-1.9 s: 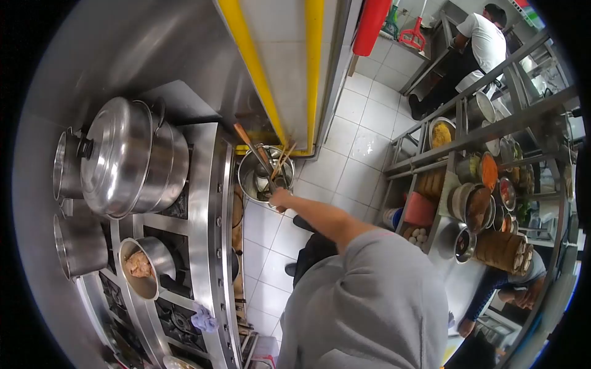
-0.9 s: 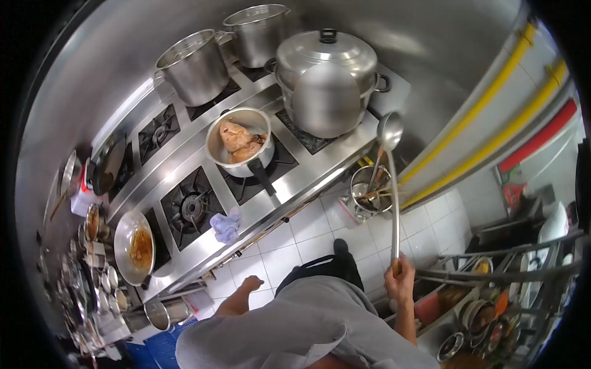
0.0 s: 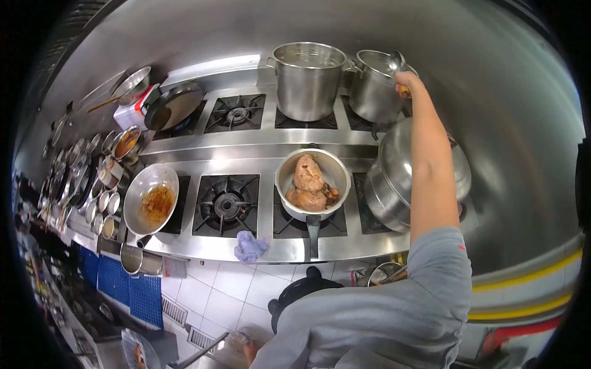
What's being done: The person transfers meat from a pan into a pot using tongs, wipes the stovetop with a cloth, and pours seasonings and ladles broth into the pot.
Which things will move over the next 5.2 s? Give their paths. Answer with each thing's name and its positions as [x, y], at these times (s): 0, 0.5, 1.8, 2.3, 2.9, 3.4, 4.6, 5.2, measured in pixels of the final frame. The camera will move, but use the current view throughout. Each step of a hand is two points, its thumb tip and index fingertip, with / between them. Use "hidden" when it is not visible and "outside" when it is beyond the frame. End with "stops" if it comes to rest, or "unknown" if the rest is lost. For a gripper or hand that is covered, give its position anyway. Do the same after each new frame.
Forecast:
long steel ladle with wooden handle: [399, 74] [398, 59] [350, 170] [327, 233] [338, 243] hidden [340, 260] [369, 277]
left hand: [260, 341]/[258, 342] [266, 327]/[268, 328] [229, 332]/[229, 333] [229, 349]/[231, 350] [235, 325]/[235, 330] [299, 362]/[299, 362] outside outside
right hand: [398, 79]/[399, 81] [409, 37]/[405, 40] [384, 172]/[356, 168] [342, 259]/[334, 254] [336, 281]/[345, 269] [323, 279]/[326, 271] [327, 282]/[327, 283] [372, 285]/[381, 285]

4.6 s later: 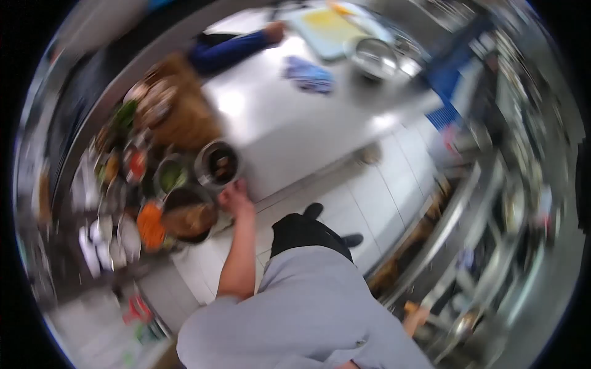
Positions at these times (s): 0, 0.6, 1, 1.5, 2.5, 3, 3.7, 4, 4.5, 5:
long steel ladle with wooden handle: [441, 323] [463, 346] outside outside outside outside [487, 351] [479, 351] [481, 352] [483, 348]
small steel seasoning bowl: [219, 164] [354, 152] [472, 222] [488, 297] [498, 296] [501, 299] [487, 320] [480, 323] stops
left hand: [228, 182]/[228, 183] [338, 171]/[330, 175] [460, 221]/[455, 218] [486, 288]/[487, 282] [498, 284]/[499, 280] [500, 286]/[501, 283] [487, 309]/[489, 306] [482, 311]/[484, 309] stops
right hand: [428, 302]/[425, 301] [456, 346]/[451, 350] outside outside unknown

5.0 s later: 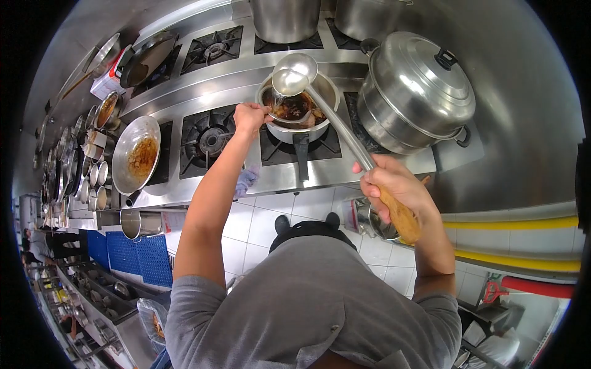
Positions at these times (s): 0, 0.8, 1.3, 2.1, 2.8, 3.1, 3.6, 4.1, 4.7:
long steel ladle with wooden handle: [344, 132] [328, 136] [328, 154] outside outside outside outside outside [339, 111]
small steel seasoning bowl: [286, 103] [282, 103] [276, 76] [270, 93] [282, 90] [285, 90] [290, 95] stops
left hand: [269, 108]/[263, 110] [263, 94]/[259, 95] [263, 92]/[262, 87] [252, 110]/[250, 113] [262, 105]/[259, 109] [263, 104]/[262, 108] [270, 105]/[267, 109] [265, 99]/[262, 103] [264, 101]/[261, 104]
right hand: [369, 176]/[359, 173] [351, 194]/[342, 182] [335, 209]/[342, 202] [407, 3]/[411, 8] outside outside outside outside [372, 139]/[355, 140]

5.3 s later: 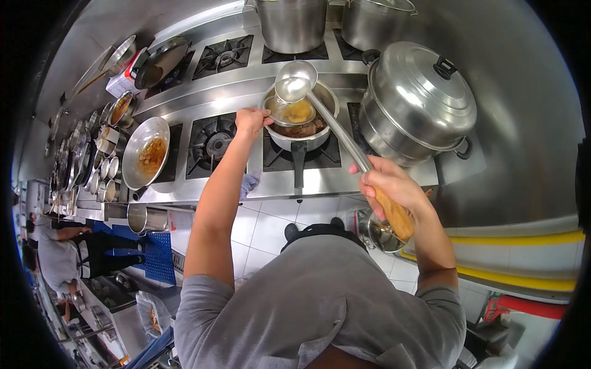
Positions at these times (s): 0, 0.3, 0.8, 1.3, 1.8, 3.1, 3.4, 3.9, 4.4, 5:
long steel ladle with wooden handle: [340, 135] [340, 131] [332, 132] [328, 144] [387, 54] outside outside outside [325, 95] [311, 134]
small steel seasoning bowl: [291, 109] [289, 109] [290, 108] [284, 103] [277, 97] [269, 106] [269, 108] [283, 104] [282, 106] [283, 112]
left hand: [268, 111]/[266, 113] [266, 110]/[264, 112] [268, 106]/[265, 108] [268, 97]/[264, 98] [259, 99]/[254, 98] [245, 116]/[245, 118] [246, 118]/[246, 120] [259, 111]/[259, 113] stops
right hand: [366, 178]/[355, 173] [365, 180]/[354, 173] [355, 190]/[346, 178] [346, 201]/[351, 190] [426, 91]/[404, 87] outside outside outside [356, 106]/[337, 111] [340, 168]/[328, 168]

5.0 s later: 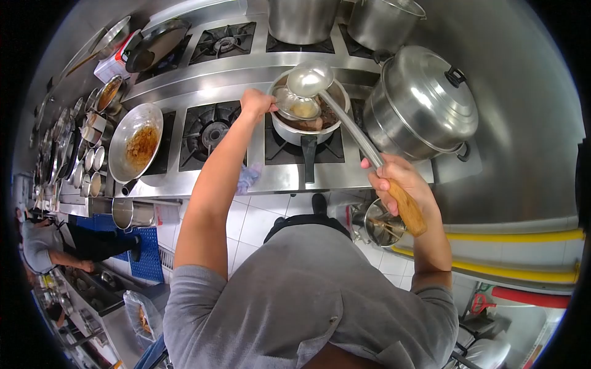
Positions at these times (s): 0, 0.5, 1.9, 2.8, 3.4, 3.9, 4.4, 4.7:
long steel ladle with wooden handle: [353, 131] [364, 127] [352, 136] [439, 12] outside outside outside [409, 27]
small steel seasoning bowl: [297, 103] [298, 102] [306, 97] [297, 87] [288, 100] [294, 96] [300, 94] [300, 88]
left hand: [275, 99]/[271, 102] [276, 95]/[273, 98] [289, 85]/[285, 85] [284, 96]/[281, 97] [266, 111]/[264, 114] [269, 104]/[267, 107] [275, 100]/[273, 101] [277, 92]/[275, 94]
right hand: [382, 168]/[367, 166] [389, 172]/[376, 166] [368, 199]/[365, 183] [449, 25]/[441, 29] outside outside outside [438, 35]/[416, 35]

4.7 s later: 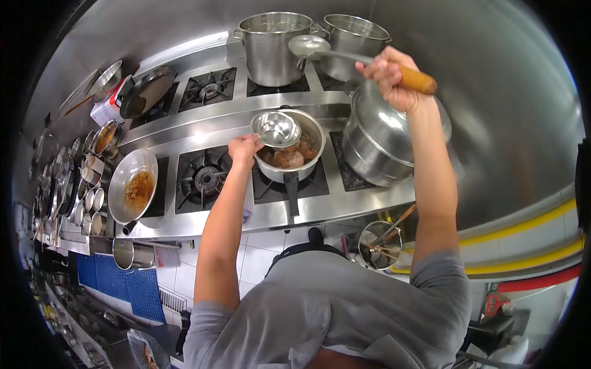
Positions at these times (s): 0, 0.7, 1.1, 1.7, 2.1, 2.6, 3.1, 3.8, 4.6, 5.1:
long steel ladle with wooden handle: [354, 58] [317, 170] [316, 179] [330, 186] [363, 134] [376, 25] [375, 19] [374, 14] [347, 140] [338, 179]
small steel seasoning bowl: [276, 129] [280, 136] [282, 141] [278, 123] [265, 125] [220, 167] [204, 208] [195, 239] [196, 262] [202, 281]
left hand: [256, 135]/[254, 137] [261, 137]/[259, 139] [262, 141]/[260, 143] [266, 127]/[263, 126] [248, 135]/[243, 135] [209, 196]/[212, 191] [203, 241]/[204, 238] [195, 272]/[196, 268] [192, 293]/[193, 291] [200, 312]/[200, 307]
right hand: [381, 58]/[362, 63] [343, 199]/[332, 198] [344, 228]/[334, 219] [348, 241]/[349, 227] [397, 173]/[381, 169] [379, 32]/[382, 36] outside/[376, 11] outside/[377, 8] [373, 140]/[357, 148] [352, 217]/[348, 208]

